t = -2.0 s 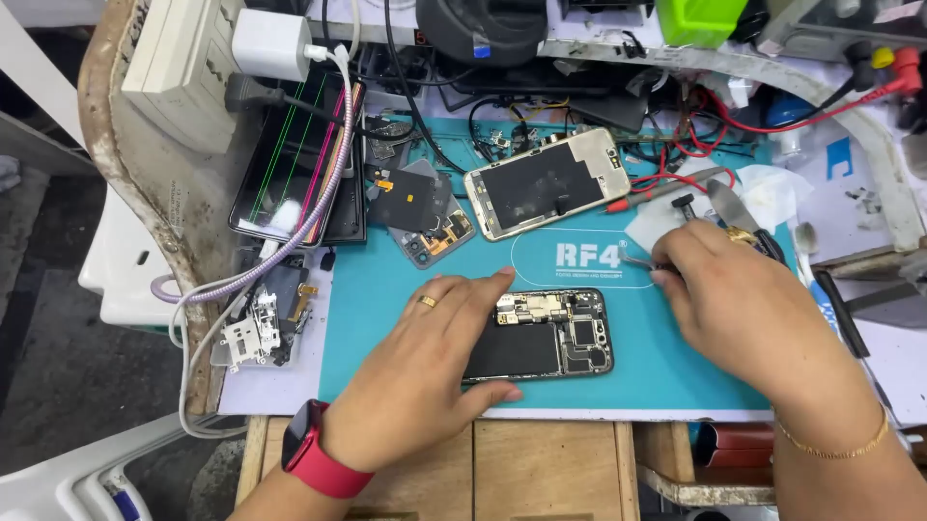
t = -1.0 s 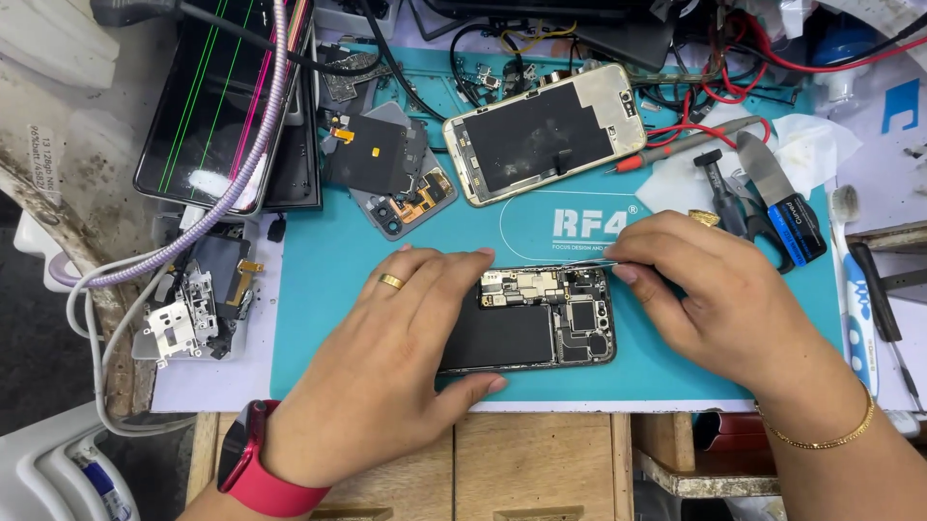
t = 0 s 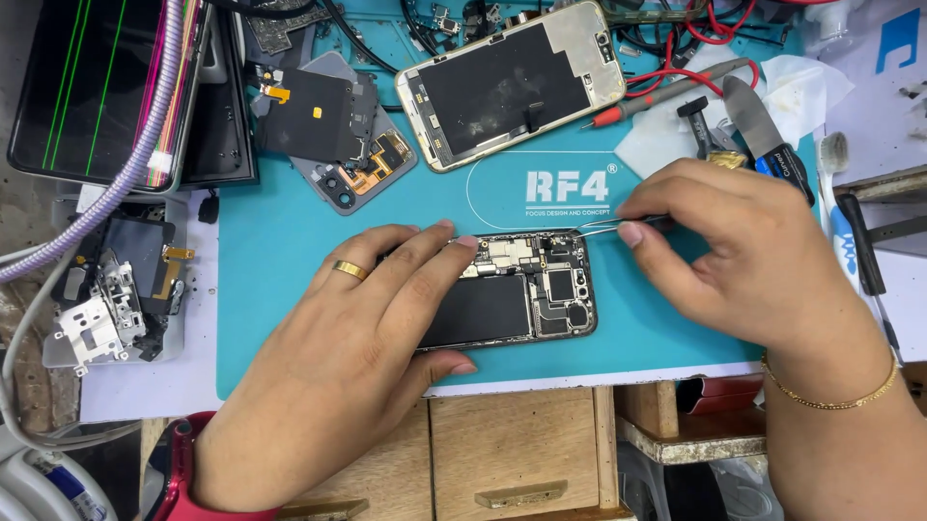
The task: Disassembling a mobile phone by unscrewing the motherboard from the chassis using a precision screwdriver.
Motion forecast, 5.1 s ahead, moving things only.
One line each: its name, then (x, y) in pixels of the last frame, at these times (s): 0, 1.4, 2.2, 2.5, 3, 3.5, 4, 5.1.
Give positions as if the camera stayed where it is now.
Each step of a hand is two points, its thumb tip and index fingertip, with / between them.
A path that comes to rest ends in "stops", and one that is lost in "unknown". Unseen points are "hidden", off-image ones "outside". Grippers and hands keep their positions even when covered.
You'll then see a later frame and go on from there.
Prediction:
opened phone chassis with motherboard: (495, 289) (466, 315) stops
curved metal tweezers: (645, 223) (632, 312) stops
black precision screwdriver: (701, 132) (793, 97) (574, 206) (541, 225) (509, 239) (504, 245) (508, 243) (489, 240)
left hand: (472, 366)/(467, 245) (374, 277)/(363, 195) (338, 265)/(322, 172) (228, 244)/(197, 182) (278, 254)/(266, 197) (269, 252)/(254, 198) (273, 256)/(262, 198) (300, 255)/(291, 195)
right hand: (629, 220)/(629, 222) (800, 134)/(792, 84) (542, 227)/(639, 128) (521, 237)/(594, 153) (503, 261)/(550, 173) (501, 263)/(542, 184) (505, 260)/(545, 180) (475, 253)/(498, 211)

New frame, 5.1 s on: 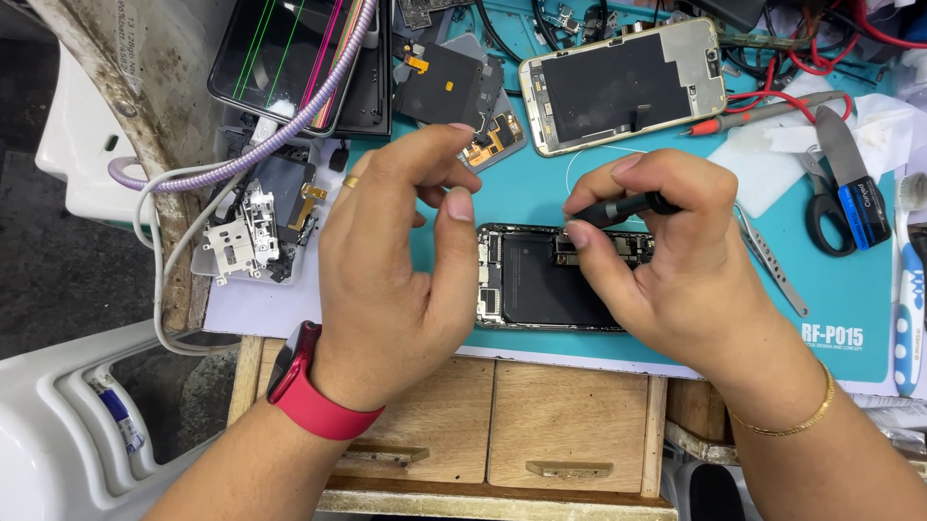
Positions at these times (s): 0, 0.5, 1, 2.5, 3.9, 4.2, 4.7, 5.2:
opened phone chassis with motherboard: (572, 278) (572, 278) (572, 278) (572, 278) (572, 278) (584, 282) (593, 290) (615, 249)
black precision screwdriver: (626, 207) (626, 201) (633, 207) (626, 209) (631, 220) (735, 192) (712, 228) (747, 206)
left hand: (454, 198)/(463, 143) (484, 259)/(541, 195) (488, 244)/(540, 184) (441, 201)/(466, 127) (488, 219)/(508, 146) (540, 351)/(562, 211) (535, 351)/(584, 238) (553, 287)/(568, 150)
right hand: (582, 227)/(632, 185) (577, 220)/(644, 165) (597, 234)/(649, 176) (607, 236)/(652, 163) (603, 240)/(648, 181) (715, 207)/(702, 204) (660, 251)/(651, 220) (678, 226)/(642, 211)

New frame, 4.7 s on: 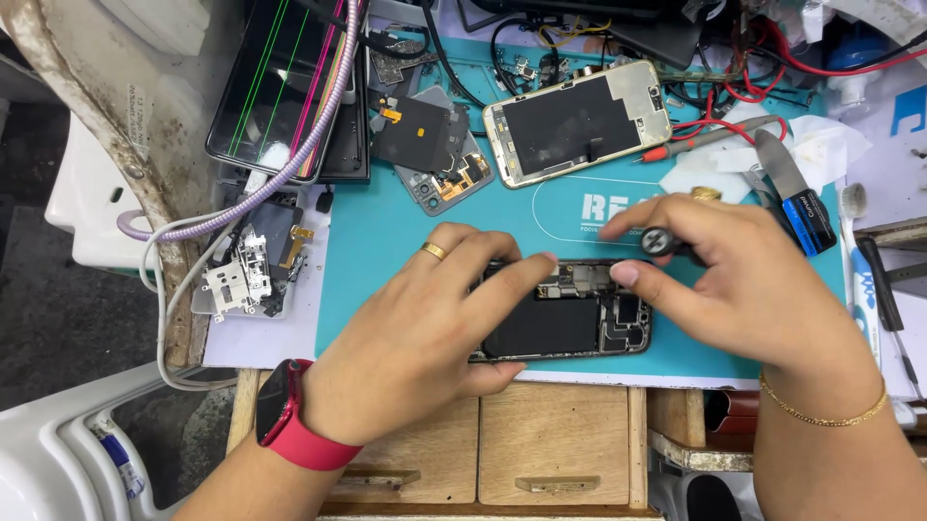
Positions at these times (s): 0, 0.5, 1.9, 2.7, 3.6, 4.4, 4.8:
opened phone chassis with motherboard: (558, 308) (583, 269) (551, 343) stops
black precision screwdriver: (662, 246) (696, 225) (670, 215) (646, 221) (646, 215) (680, 197) (678, 178)
left hand: (513, 368)/(544, 262) (520, 308)/(516, 188) (523, 312)/(509, 239) (509, 291)/(510, 252) (535, 278)/(552, 234) (502, 267)/(530, 235) (501, 272)/(531, 234)
right hand: (619, 269)/(609, 242) (636, 245)/(606, 234) (644, 227)/(686, 166) (608, 233)/(658, 192) (638, 244)/(654, 185) (635, 232)/(698, 104) (636, 197)/(646, 184)

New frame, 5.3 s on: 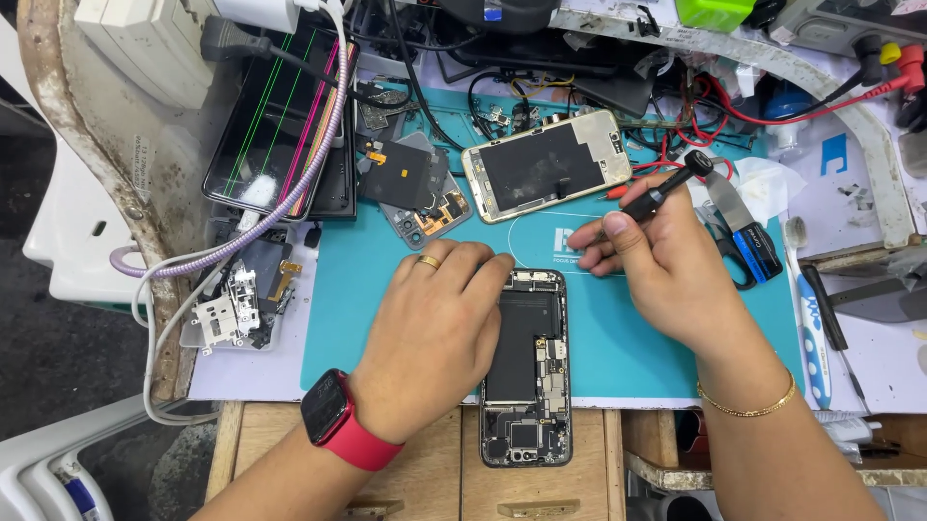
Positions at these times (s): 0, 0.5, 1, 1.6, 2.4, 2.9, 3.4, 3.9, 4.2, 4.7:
black precision screwdriver: (649, 201) (650, 231) (619, 251) (610, 267) (612, 262) (612, 257) (611, 254) (614, 252) (654, 219) (648, 214)
left hand: (481, 301)/(508, 267) (524, 315)/(530, 273) (533, 332)/(537, 287) stops
right hand: (612, 216)/(624, 211) (624, 244)/(635, 190) (594, 267)/(622, 222) (597, 289)/(620, 252) (605, 285)/(623, 246) (593, 284)/(622, 234) (589, 283)/(616, 225) (590, 284)/(616, 200) (623, 237)/(617, 226) (617, 227)/(620, 223)

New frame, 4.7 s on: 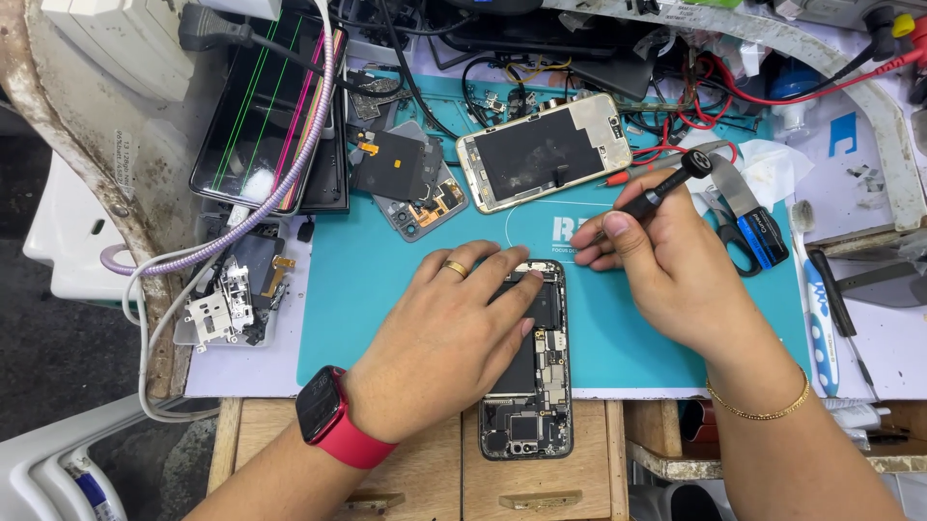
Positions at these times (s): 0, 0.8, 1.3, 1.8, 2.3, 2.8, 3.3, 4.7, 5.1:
black precision screwdriver: (647, 201) (626, 229) (616, 236) (614, 237) (612, 242) (611, 241) (609, 237) (623, 225) (640, 191)
left hand: (529, 323)/(534, 279) (525, 318)/(530, 275) (527, 319)/(532, 272) (527, 319)/(532, 272) (526, 319)/(532, 272) (526, 319)/(533, 272) (498, 285)/(511, 246) (487, 285)/(501, 245) (487, 288)/(500, 250)
right hand: (615, 215)/(619, 211) (599, 249)/(660, 166) (593, 255)/(622, 204) (592, 257)/(621, 204) (587, 260)/(620, 210) (584, 261)/(619, 214) (572, 255)/(617, 216) (591, 252)/(634, 195) (603, 201)/(614, 194)

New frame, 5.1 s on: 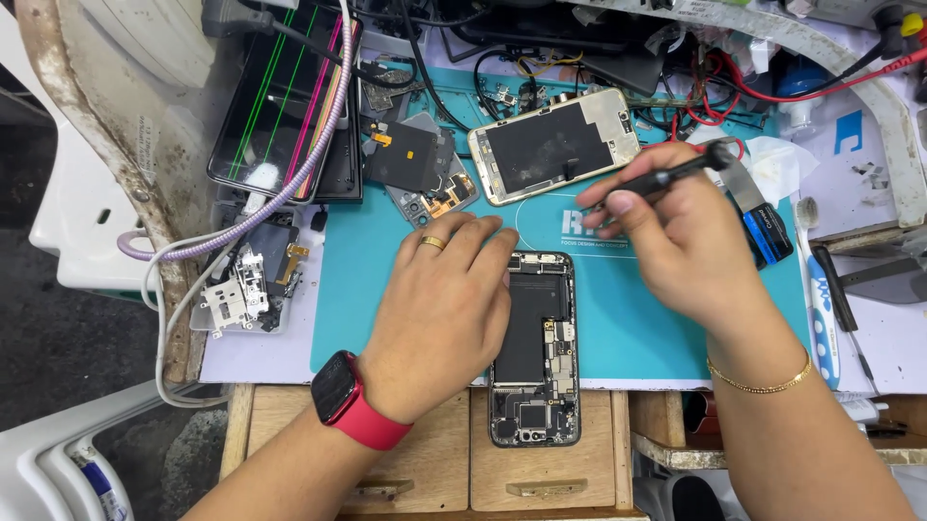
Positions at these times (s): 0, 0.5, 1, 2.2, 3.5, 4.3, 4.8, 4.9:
black precision screwdriver: (652, 182) (604, 166) (636, 214) (611, 240) (616, 234) (621, 226) (614, 198) (610, 191)
left hand: (499, 277)/(513, 239) (500, 275)/(510, 239) (524, 296)/(534, 255) (515, 285)/(528, 246) (518, 287)/(553, 208) (503, 282)/(533, 240) (493, 277)/(513, 250) (492, 279)/(512, 251)
right hand: (615, 193)/(626, 185) (575, 183)/(581, 178) (597, 236)/(682, 138) (571, 257)/(618, 217) (579, 255)/(628, 206) (589, 256)/(626, 188) (578, 214)/(583, 208) (574, 208)/(580, 200)

